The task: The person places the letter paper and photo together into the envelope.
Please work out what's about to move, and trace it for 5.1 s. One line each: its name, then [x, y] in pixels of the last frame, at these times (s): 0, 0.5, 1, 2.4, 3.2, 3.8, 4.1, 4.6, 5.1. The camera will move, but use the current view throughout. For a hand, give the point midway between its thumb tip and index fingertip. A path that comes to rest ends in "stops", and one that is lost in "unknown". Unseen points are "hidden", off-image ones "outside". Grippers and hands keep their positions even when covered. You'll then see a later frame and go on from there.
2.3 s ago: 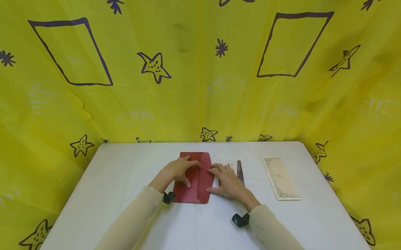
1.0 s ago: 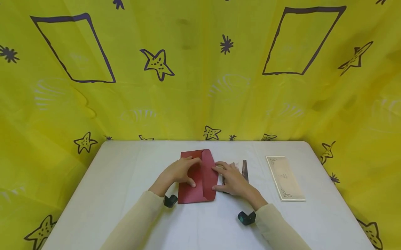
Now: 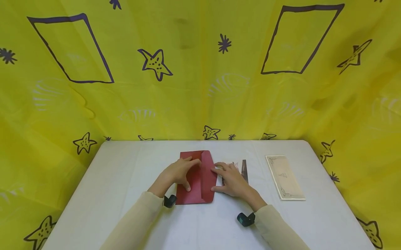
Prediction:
right hand: [213, 180] [214, 179] [216, 177] [216, 176] [228, 172] [243, 166] [245, 167] [245, 170] [244, 172]

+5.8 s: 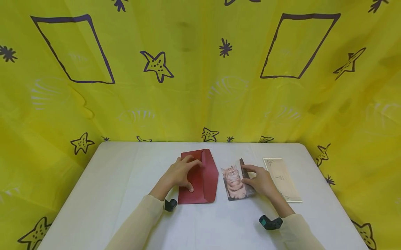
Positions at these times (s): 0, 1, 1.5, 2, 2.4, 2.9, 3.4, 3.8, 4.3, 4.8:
cat photo: [237, 180] [229, 169] [220, 169] [213, 170] [209, 171] [204, 173] stops
right hand: [246, 173] [237, 164] [228, 164] [220, 166] [216, 167] [210, 168] [209, 168] stops

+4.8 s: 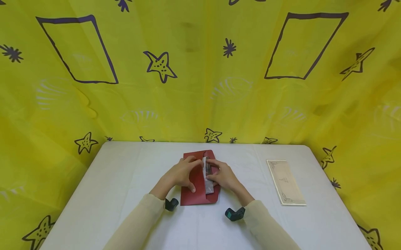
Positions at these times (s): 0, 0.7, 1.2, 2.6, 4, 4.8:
right hand: [209, 169] [206, 167] [206, 167] [215, 168] [279, 166] [288, 173]

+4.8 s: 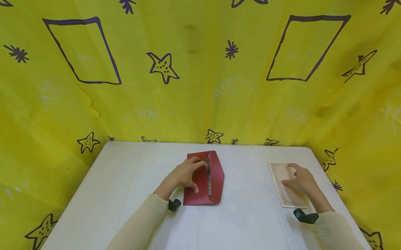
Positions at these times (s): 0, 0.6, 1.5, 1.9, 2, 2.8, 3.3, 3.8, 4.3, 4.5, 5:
folded cream letter paper: [288, 184] [285, 186] [278, 178] [269, 173] [264, 172] [235, 171] [224, 175] [221, 174] [216, 174] [214, 174] [213, 175]
right hand: [289, 174] [291, 176] [288, 166] [278, 161] [273, 160] [244, 160] [232, 163] [228, 163] [225, 163] [223, 164] [221, 164]

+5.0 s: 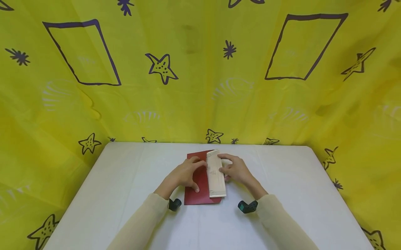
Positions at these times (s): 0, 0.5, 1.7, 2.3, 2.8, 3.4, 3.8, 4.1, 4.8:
right hand: [221, 164] [220, 163] [212, 165] [212, 164] [212, 164] [210, 165] [209, 165] stops

